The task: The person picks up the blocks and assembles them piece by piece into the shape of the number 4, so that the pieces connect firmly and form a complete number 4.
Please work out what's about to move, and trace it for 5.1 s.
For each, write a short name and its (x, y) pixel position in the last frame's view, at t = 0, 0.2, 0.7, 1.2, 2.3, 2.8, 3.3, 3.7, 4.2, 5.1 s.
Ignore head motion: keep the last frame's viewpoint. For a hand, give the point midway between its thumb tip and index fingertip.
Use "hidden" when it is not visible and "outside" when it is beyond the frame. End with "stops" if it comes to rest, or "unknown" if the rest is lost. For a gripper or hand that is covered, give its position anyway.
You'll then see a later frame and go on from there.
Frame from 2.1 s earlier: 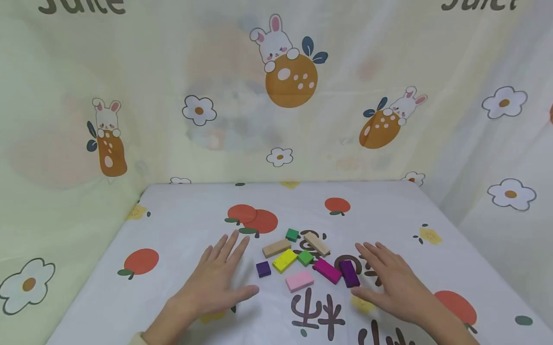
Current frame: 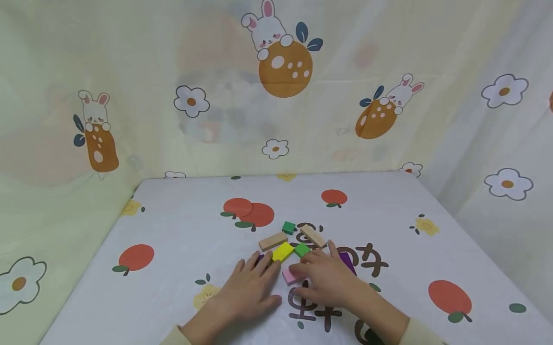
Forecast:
light pink rectangular block: (293, 274) (292, 274) (290, 273) (289, 274) (293, 276) (303, 292) (304, 305) (305, 309) (305, 310) (304, 303)
right hand: (300, 277) (298, 276) (295, 277) (295, 275) (297, 275) (303, 289) (305, 304) (303, 311) (303, 315) (315, 283)

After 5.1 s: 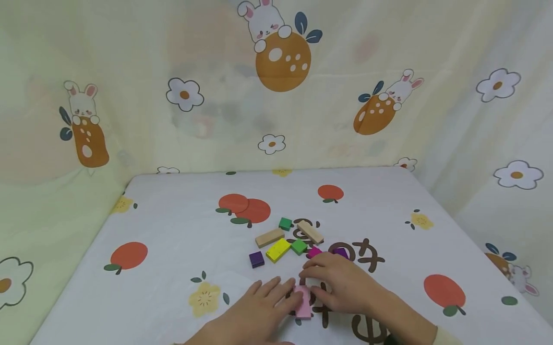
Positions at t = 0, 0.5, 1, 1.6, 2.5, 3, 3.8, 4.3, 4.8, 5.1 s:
magenta rectangular block: (317, 255) (320, 261) (320, 261) (319, 263) (302, 267) (299, 272) stops
left hand: (310, 316) (317, 328) stops
right hand: (312, 281) (322, 261) (324, 259) (323, 261) (305, 265) (301, 272) stops

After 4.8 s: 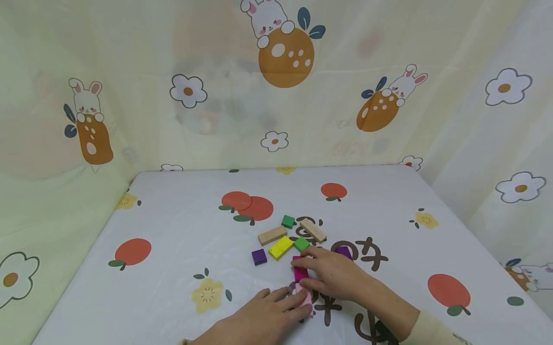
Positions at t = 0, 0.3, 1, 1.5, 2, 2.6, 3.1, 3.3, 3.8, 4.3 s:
left hand: (316, 330) (317, 329) (317, 328) (314, 311) (318, 311) stops
right hand: (304, 271) (305, 272) (305, 275) (304, 270) (311, 257) (323, 245) (306, 246) stops

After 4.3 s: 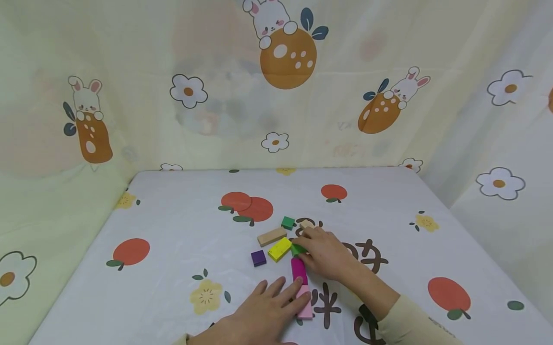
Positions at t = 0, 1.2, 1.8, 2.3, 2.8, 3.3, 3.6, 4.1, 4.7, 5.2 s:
dark purple rectangular block: hidden hidden hidden hidden hidden hidden hidden (345, 264) (341, 257) (337, 253)
left hand: (317, 318) (317, 315) (317, 300) (313, 275) stops
right hand: (304, 248) (302, 251) (303, 253) (303, 252) (303, 252) (307, 252) (326, 246) (347, 247) (346, 254) (340, 251)

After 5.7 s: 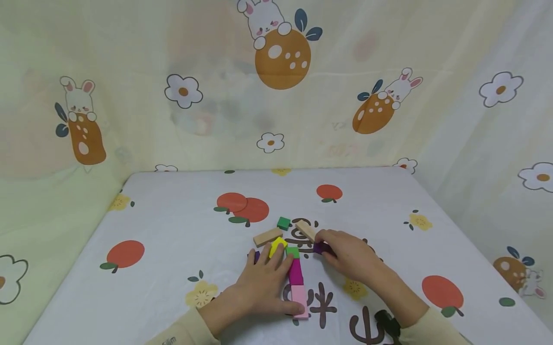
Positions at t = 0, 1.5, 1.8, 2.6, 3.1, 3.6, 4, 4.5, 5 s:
dark purple rectangular block: (323, 248) (307, 253) (306, 254) (304, 251) stops
right hand: (326, 247) (309, 251) (308, 255) (304, 275) stops

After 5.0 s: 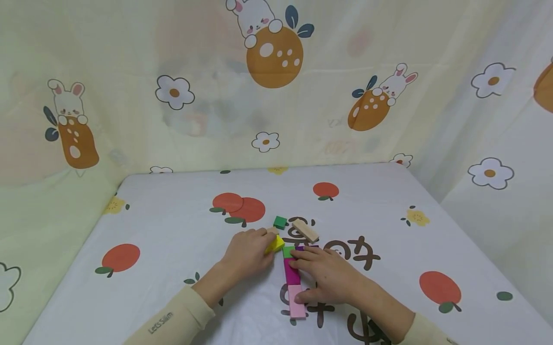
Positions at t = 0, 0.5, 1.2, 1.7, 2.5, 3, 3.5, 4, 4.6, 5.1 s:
left hand: (283, 244) (279, 247) (280, 254) (280, 254) (282, 256) (300, 274) (301, 279) stops

